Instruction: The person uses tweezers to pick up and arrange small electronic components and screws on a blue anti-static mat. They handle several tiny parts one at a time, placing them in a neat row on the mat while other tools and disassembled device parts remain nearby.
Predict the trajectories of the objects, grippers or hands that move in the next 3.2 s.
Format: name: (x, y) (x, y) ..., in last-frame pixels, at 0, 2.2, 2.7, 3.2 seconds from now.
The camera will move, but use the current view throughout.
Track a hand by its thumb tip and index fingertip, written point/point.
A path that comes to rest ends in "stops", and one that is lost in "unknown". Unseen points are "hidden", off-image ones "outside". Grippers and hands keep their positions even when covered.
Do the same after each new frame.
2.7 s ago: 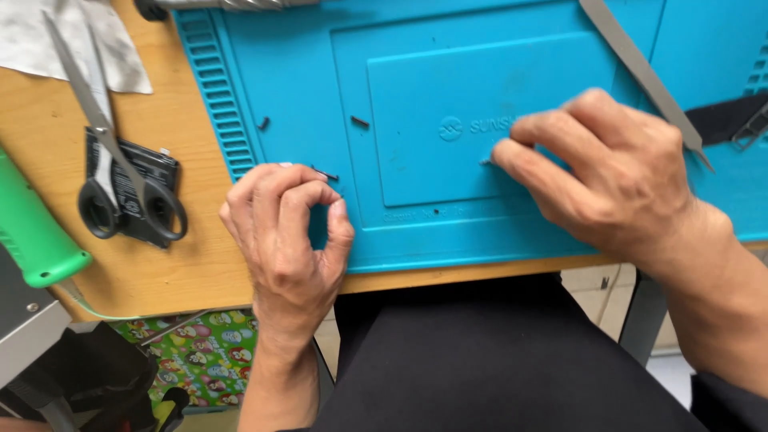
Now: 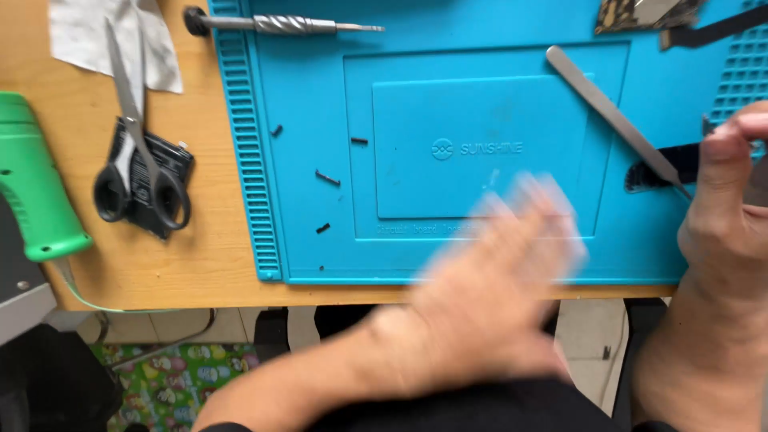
left hand: (570, 334)/(570, 221) (270, 282)/(270, 274) (292, 274)/(293, 267) (275, 261)/(280, 259)

